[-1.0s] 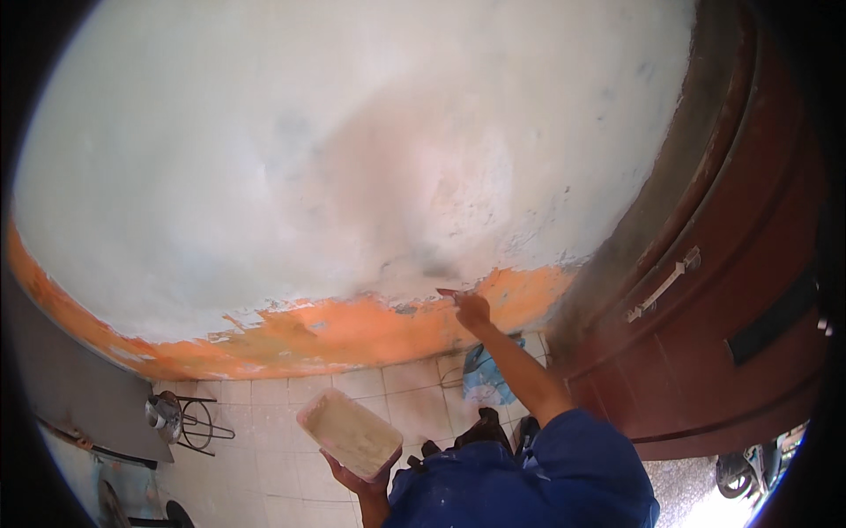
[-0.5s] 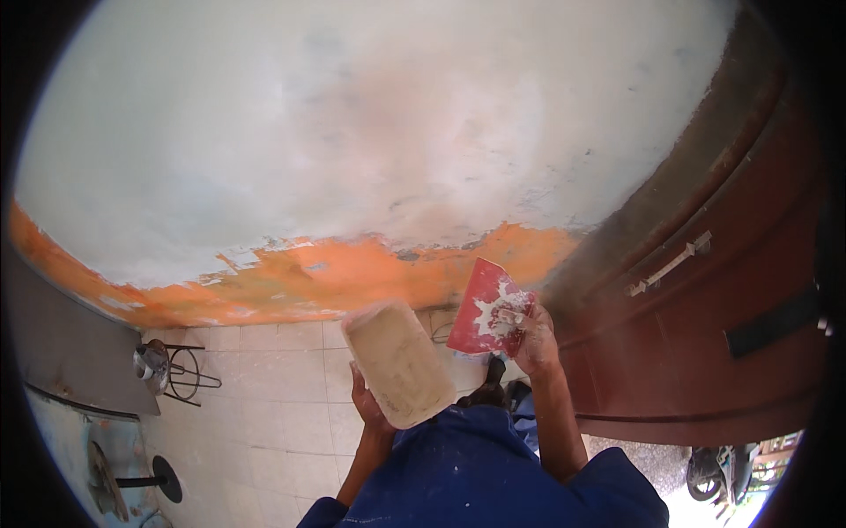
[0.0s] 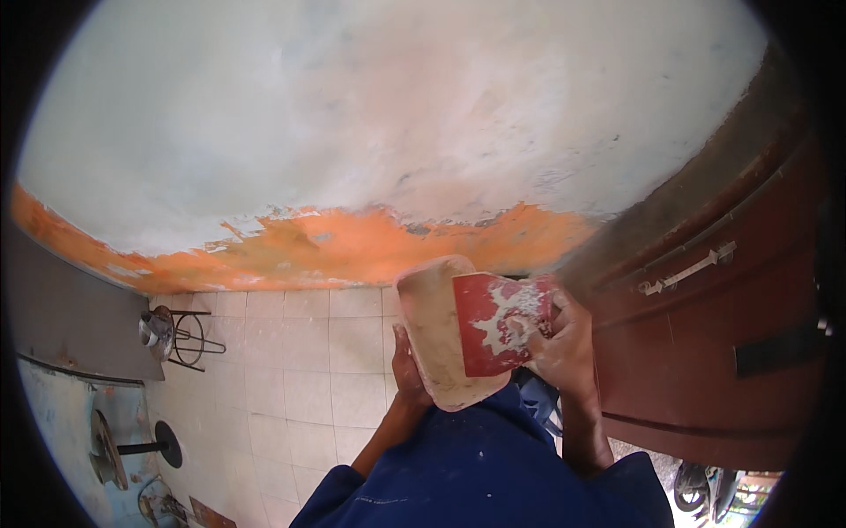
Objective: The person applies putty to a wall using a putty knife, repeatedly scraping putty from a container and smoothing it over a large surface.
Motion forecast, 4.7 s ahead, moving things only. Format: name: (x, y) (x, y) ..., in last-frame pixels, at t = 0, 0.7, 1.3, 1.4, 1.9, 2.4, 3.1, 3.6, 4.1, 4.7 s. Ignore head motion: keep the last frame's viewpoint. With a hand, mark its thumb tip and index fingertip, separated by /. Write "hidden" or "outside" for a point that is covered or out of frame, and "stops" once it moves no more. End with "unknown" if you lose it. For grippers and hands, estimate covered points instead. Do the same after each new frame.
pink rectangular putty container: (449, 333) (448, 341) (446, 344) (449, 343) (456, 342) (458, 348) (454, 345) (452, 342) (434, 337) (442, 351)
red putty knife: (500, 322) (466, 324) (467, 324) (468, 324) (475, 299) (441, 284) (431, 287) (434, 275) (450, 306) (449, 327)
left hand: (394, 327)/(431, 305) (396, 336)/(431, 313) (394, 339)/(427, 318) (396, 338)/(428, 317) (400, 337)/(436, 320) (403, 341)/(437, 325) (404, 340)/(439, 322) (400, 339)/(432, 322) (378, 337)/(414, 313) (385, 346)/(421, 323)
right hand: (518, 318)/(521, 285) (482, 331)/(492, 279) (481, 330)/(491, 283) (484, 327)/(492, 279) (505, 313)/(485, 275) (481, 317)/(444, 281) (433, 313)/(424, 302) (472, 294)/(440, 266) (477, 306)/(477, 282) (469, 333)/(467, 302)

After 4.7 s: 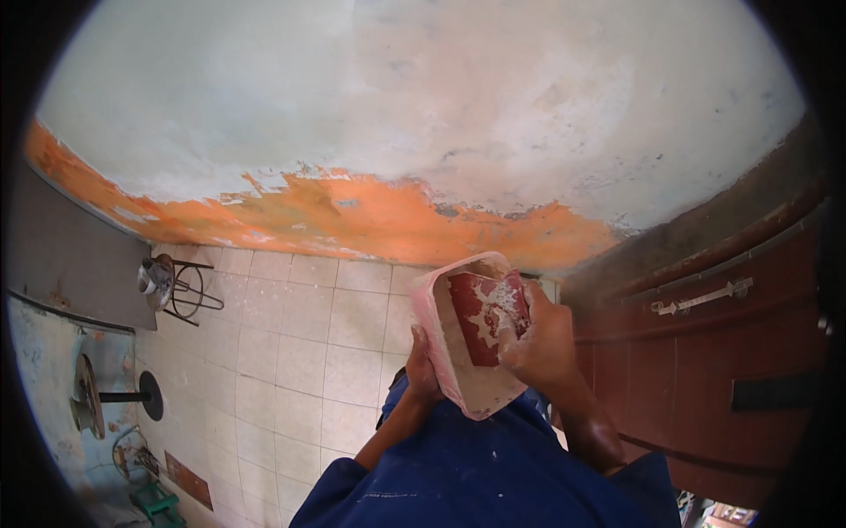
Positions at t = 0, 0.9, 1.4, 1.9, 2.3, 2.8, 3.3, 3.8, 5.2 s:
pink rectangular putty container: (469, 337) (469, 339) (472, 337) (468, 334) (463, 334) (468, 335) (462, 335) (463, 327) (442, 316)
red putty knife: (489, 313) (485, 319) (469, 328) (468, 310) (463, 309) (467, 318) (487, 314) (497, 319) (504, 303)
left hand: (412, 324)/(451, 305) (416, 329)/(451, 312) (421, 324)/(454, 306) (411, 321)/(447, 302) (411, 319)/(445, 301) (415, 322)/(448, 303) (406, 325)/(446, 301) (409, 320)/(447, 298) (393, 310)/(429, 288)
right hand: (509, 322)/(511, 290) (490, 332)/(507, 296) (472, 346)/(474, 311) (478, 318)/(483, 286) (471, 319)/(478, 291) (474, 322)/(488, 290) (499, 330)/(509, 303) (506, 331)/(520, 308) (516, 327)/(510, 302)

